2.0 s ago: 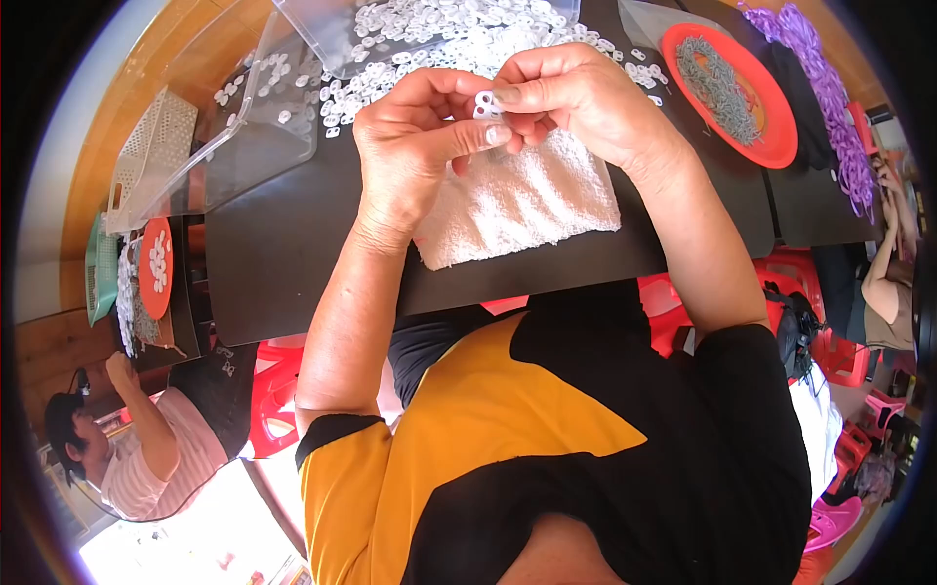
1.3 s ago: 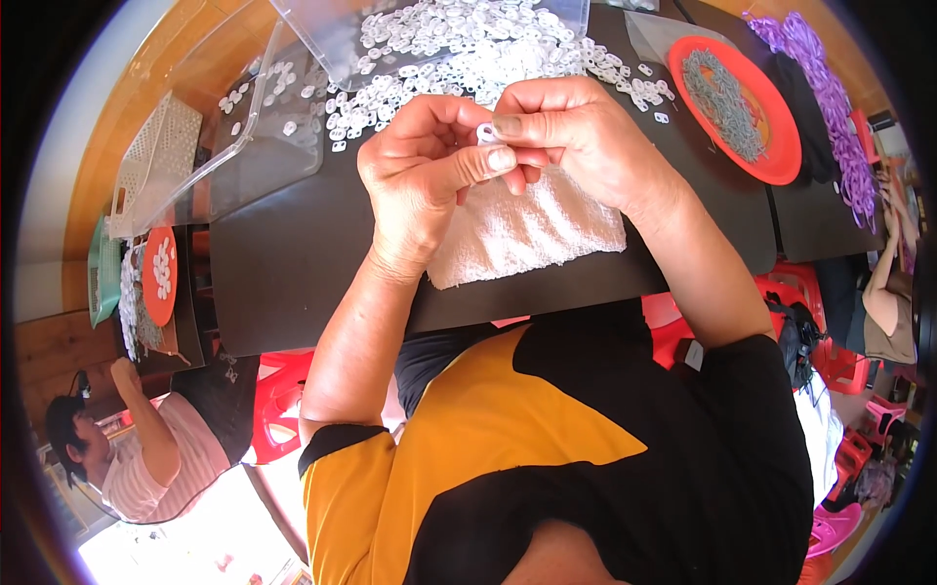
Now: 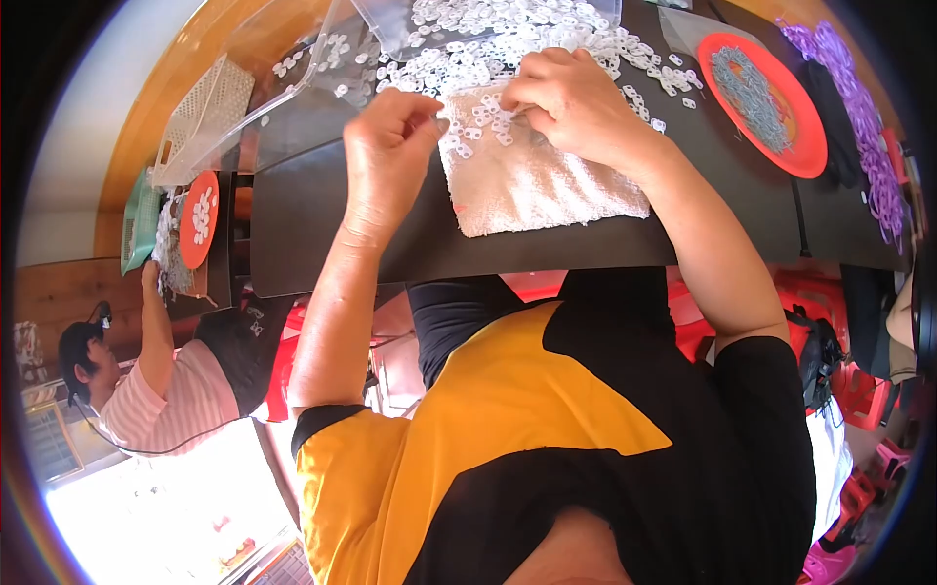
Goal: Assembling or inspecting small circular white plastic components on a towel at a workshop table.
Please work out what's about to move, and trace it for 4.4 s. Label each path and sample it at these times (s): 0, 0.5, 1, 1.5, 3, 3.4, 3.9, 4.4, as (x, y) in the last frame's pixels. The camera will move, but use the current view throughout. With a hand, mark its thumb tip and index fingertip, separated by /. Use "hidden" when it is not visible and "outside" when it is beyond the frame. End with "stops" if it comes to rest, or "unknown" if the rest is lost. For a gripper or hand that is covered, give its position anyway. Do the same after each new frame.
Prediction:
left hand: (444, 126)/(438, 108) (494, 143)/(484, 121) (518, 126)/(526, 119) (514, 125)/(516, 113) (529, 101)/(519, 90) (536, 72)/(529, 81) (520, 59)/(526, 67) (513, 74)/(519, 72)
right hand: (530, 107)/(513, 103) (548, 97)/(544, 96) (549, 91)/(542, 85) (555, 85)/(541, 73) (558, 51)/(558, 46) (554, 51)/(553, 48) (547, 64)/(544, 57) (533, 71)/(533, 68)

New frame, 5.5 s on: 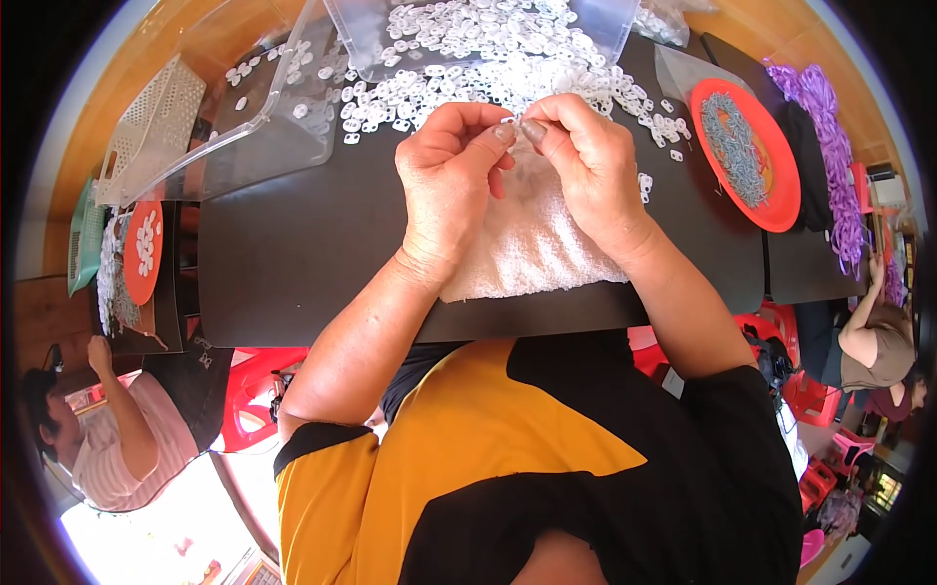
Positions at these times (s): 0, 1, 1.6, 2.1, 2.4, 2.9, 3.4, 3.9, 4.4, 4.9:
small white plastic buckle piece: (512, 121) (510, 120) (505, 117) (511, 124) (504, 131) (507, 128) (506, 136) (527, 137) (505, 116) (505, 112)
left hand: (507, 127)/(507, 122) (507, 128)/(507, 119) (500, 122)/(500, 116) (510, 133)/(507, 135) (504, 137)/(499, 141) (504, 134)/(501, 139) (500, 136)/(497, 140) (520, 141)/(515, 141) (500, 120)/(497, 123) (505, 116)/(502, 118)
right hand: (541, 130)/(535, 120) (533, 124)/(532, 119) (536, 130)/(528, 119) (542, 137)/(530, 125) (531, 138)/(520, 130) (537, 143)/(526, 132) (527, 145)/(521, 139) (463, 60)/(451, 54) (542, 120)/(542, 111) (569, 128)/(553, 125)

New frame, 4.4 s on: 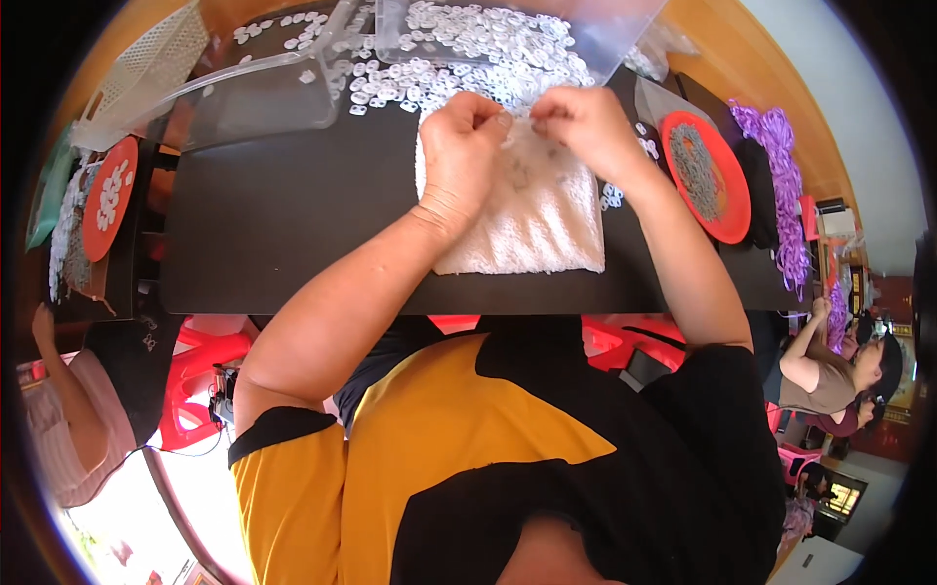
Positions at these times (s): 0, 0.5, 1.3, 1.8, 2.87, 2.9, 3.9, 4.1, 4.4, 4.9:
small white plastic cover piece: hidden hidden hidden hidden hidden hidden (543, 133) (555, 117) stops
left hand: (504, 119)/(499, 122) (510, 115)/(505, 118) (519, 123)/(517, 124) (524, 126)/(518, 127) (509, 113)/(506, 117) (510, 113)/(507, 118) (509, 113)/(509, 115) (513, 111)/(509, 109) (526, 124)/(519, 127) (521, 126)/(521, 130)
right hand: (537, 127)/(537, 119) (559, 137)/(545, 133) (571, 153)/(567, 141) (558, 112)/(549, 111) (563, 134)/(559, 128) (563, 132)/(560, 125) (555, 134)/(540, 119) (570, 118)/(555, 105) (567, 121)/(554, 105) (561, 124)/(553, 107)

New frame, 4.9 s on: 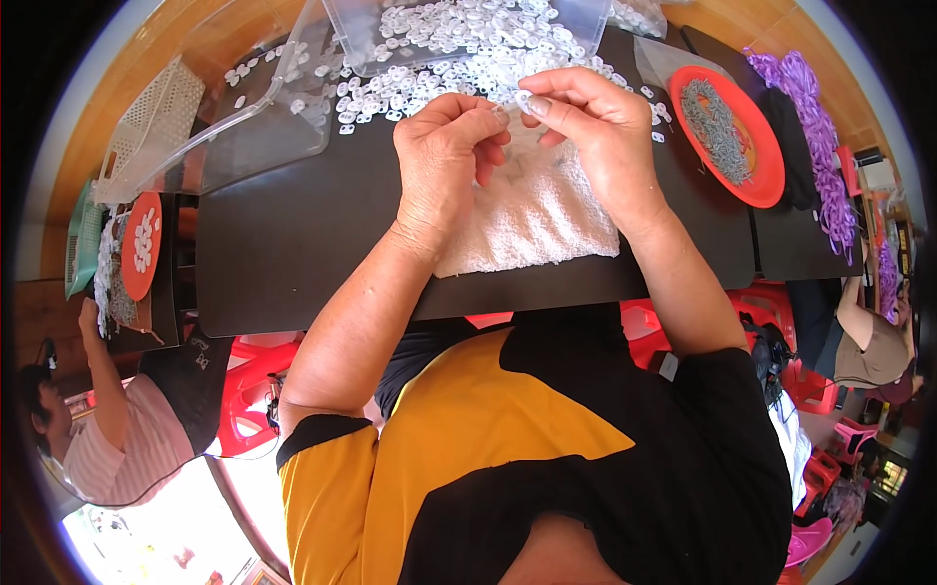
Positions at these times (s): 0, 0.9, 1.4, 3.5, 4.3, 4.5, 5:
small white plastic buckle piece: (501, 108) (522, 111) (521, 126) hidden hidden hidden hidden
small white plastic cover piece: (524, 101) (527, 103) (523, 123) hidden hidden hidden hidden
left hand: (496, 114)/(498, 118) (522, 123)/(510, 103) (533, 145)/(518, 110) (337, 23)/(314, 16) (463, 172)/(460, 159) (474, 170)/(471, 160) (505, 140)/(504, 145)
right hand: (538, 104)/(525, 87) (547, 102)/(533, 82) (540, 112)/(535, 131) (554, 116)/(545, 111) (533, 139)/(530, 132) stops

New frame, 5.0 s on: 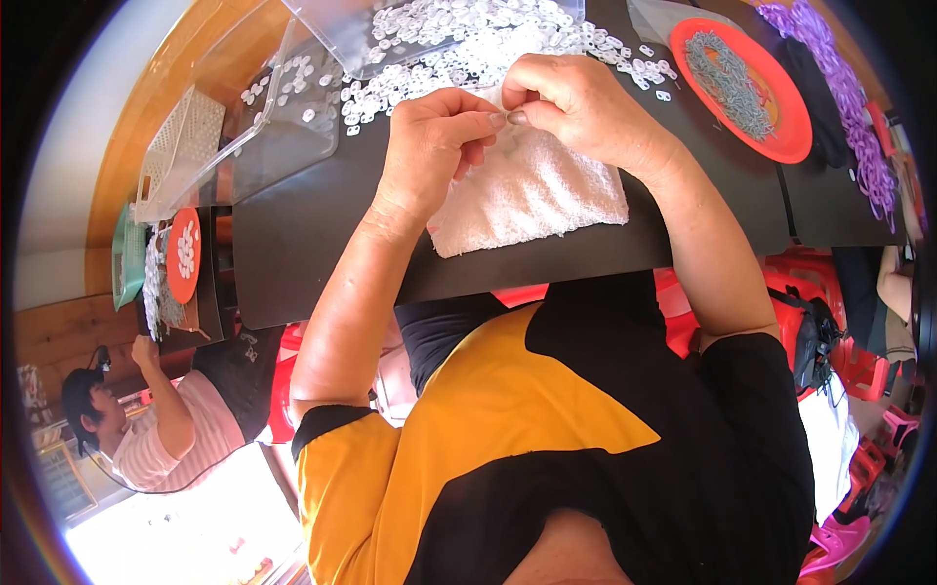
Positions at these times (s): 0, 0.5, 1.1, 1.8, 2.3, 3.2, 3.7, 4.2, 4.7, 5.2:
small white plastic buckle piece: (502, 117) (502, 110) (503, 109) (485, 111) (485, 110) (484, 108) (480, 71) (478, 83) (477, 83) (472, 90)
left hand: (495, 118)/(496, 123) (497, 115)/(495, 111) (491, 111)/(494, 116) (469, 107)/(482, 109) (461, 142)/(462, 127) (476, 115)/(465, 117) (477, 79)/(472, 83) (466, 84)/(468, 83) (471, 88)/(475, 88) (473, 94)/(474, 94)
right hand: (523, 109)/(520, 105) (518, 105)/(518, 100) (521, 103)/(517, 97) (499, 110)/(499, 101) (530, 112)/(522, 110) (494, 101)/(494, 96) (488, 61)/(478, 56) (499, 78)/(494, 70) (502, 77)/(495, 75) (499, 88)/(487, 85)

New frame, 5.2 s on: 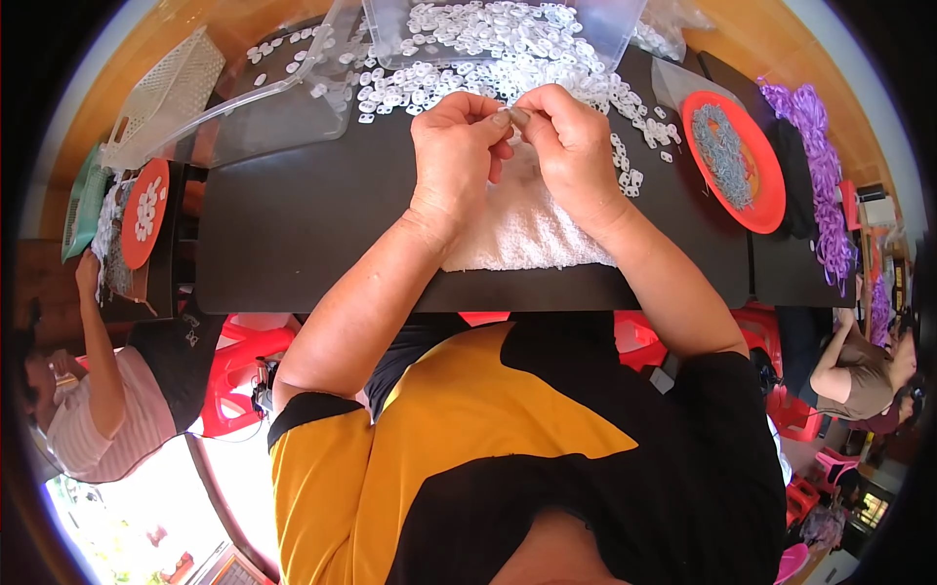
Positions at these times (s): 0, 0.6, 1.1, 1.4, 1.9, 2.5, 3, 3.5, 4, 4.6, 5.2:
left hand: (507, 115)/(506, 115) (510, 122)/(509, 122) (508, 124)/(507, 129) (502, 119)/(501, 123) (506, 121)/(503, 126) (505, 130)/(501, 136) (505, 121)/(502, 129) (491, 104)/(493, 108) (506, 108)/(505, 112) (507, 111)/(506, 113) (517, 114)/(518, 121)
right hand: (533, 116)/(524, 111) (542, 121)/(528, 109) (530, 134)/(519, 123) (525, 127)/(516, 122) (525, 135)/(521, 122) (527, 136)/(521, 129) (535, 124)/(524, 118) (523, 143)/(522, 138) (540, 111)/(540, 107) (548, 105)/(542, 94) (538, 114)/(531, 108)

